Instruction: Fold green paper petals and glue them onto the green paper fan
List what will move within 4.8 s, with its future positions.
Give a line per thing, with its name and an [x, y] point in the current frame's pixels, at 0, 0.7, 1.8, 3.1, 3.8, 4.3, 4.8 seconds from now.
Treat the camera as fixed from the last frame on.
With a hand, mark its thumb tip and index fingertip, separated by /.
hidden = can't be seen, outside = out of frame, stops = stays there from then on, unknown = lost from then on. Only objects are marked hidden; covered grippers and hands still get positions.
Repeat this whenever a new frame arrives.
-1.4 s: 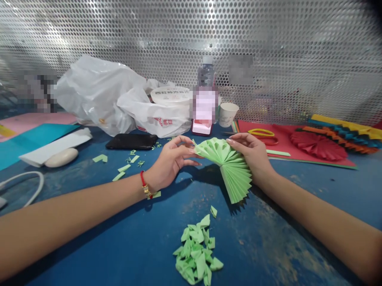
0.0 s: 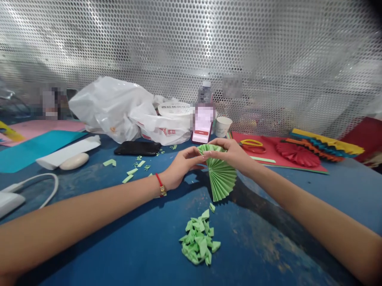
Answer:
green pleated paper fan: [219, 171] [216, 168] [198, 157] [204, 161] [204, 162] [206, 166] [210, 173]
left hand: [210, 157]/[205, 157] [206, 154]/[203, 152] [202, 149]/[192, 148] [205, 151]/[204, 151] [206, 150]/[207, 153] [211, 157]/[210, 159] [216, 167]/[215, 172]
right hand: [203, 154]/[207, 151] [210, 148]/[213, 145] [208, 160]/[211, 145] [208, 161]/[205, 146] [212, 158]/[213, 154] [213, 156]/[217, 151] [212, 168]/[199, 152]

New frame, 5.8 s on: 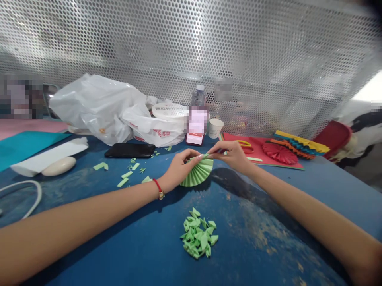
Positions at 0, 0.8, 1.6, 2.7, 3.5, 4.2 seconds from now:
green pleated paper fan: [198, 172] [202, 173] [189, 166] stops
green and white glue stick: hidden hidden hidden [225, 128] [219, 128] [218, 133]
left hand: [203, 157]/[202, 160] [204, 181]/[211, 167] [199, 178]/[202, 172] stops

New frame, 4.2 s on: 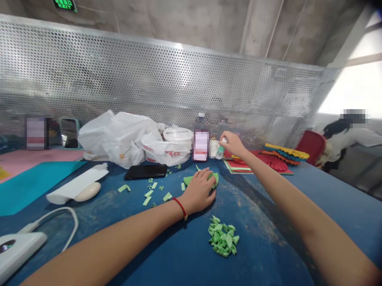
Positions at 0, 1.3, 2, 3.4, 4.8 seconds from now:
green and white glue stick: [221, 149] [219, 144] [221, 152] [214, 147] [255, 245]
left hand: [214, 190]/[215, 186] [216, 190]/[216, 185] [216, 190]/[216, 186] [216, 191]/[216, 187] outside
right hand: [220, 142]/[220, 142] [217, 138]/[219, 137] [218, 146]/[219, 146] [214, 142]/[215, 142] [251, 122]/[254, 125]

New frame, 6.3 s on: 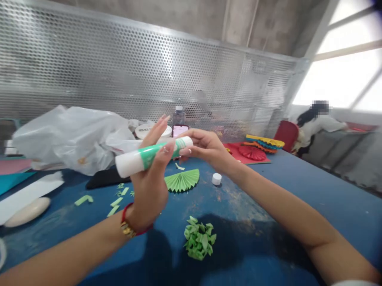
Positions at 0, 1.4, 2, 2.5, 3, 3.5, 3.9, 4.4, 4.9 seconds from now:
green and white glue stick: [154, 155] [171, 167] [175, 161] [167, 159] [174, 157] [220, 131] [195, 152] [168, 161] [168, 162]
left hand: [171, 143]/[171, 125] [187, 162]/[183, 146] [190, 154]/[190, 154] [174, 147]/[188, 150] [170, 147]/[174, 135] [176, 172]/[182, 175] [183, 186]/[196, 184] [142, 146]/[139, 161] [152, 156]/[139, 170]
right hand: [180, 153]/[178, 147] [177, 152]/[181, 167] unknown

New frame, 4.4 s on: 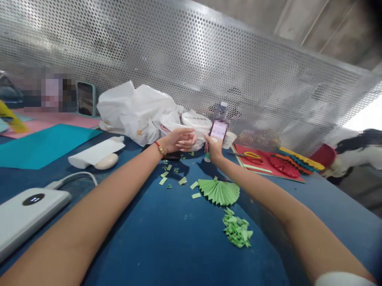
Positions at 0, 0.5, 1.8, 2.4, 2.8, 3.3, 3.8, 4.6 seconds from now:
left hand: [197, 130]/[192, 143] [199, 142]/[188, 151] [205, 149]/[192, 159] [204, 148]/[190, 159] [205, 150]/[191, 159] [207, 159]/[194, 165] [195, 179]/[189, 170] [194, 173]/[193, 168]

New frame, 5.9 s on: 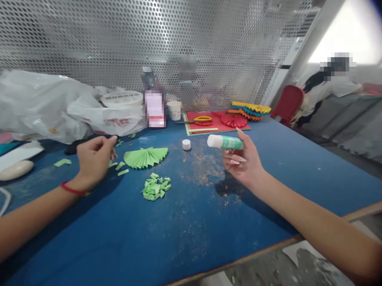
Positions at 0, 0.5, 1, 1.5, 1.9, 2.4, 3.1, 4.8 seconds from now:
green and white glue stick: [226, 142] [227, 141] [234, 137] [235, 139] [237, 142] [237, 140] [242, 138] hidden
left hand: [118, 139]/[115, 153] [156, 192]/[165, 180] [156, 200]/[164, 185] [161, 201]/[176, 182] [164, 204]/[179, 181] [165, 203]/[177, 180] [168, 207]/[183, 185] [159, 214]/[180, 190]
right hand: [236, 129]/[230, 142] [235, 132]/[232, 139] [243, 128]/[238, 135] [243, 127]/[243, 136] [246, 125]/[245, 137] [251, 122]/[245, 140] [260, 121]/[246, 138] unknown

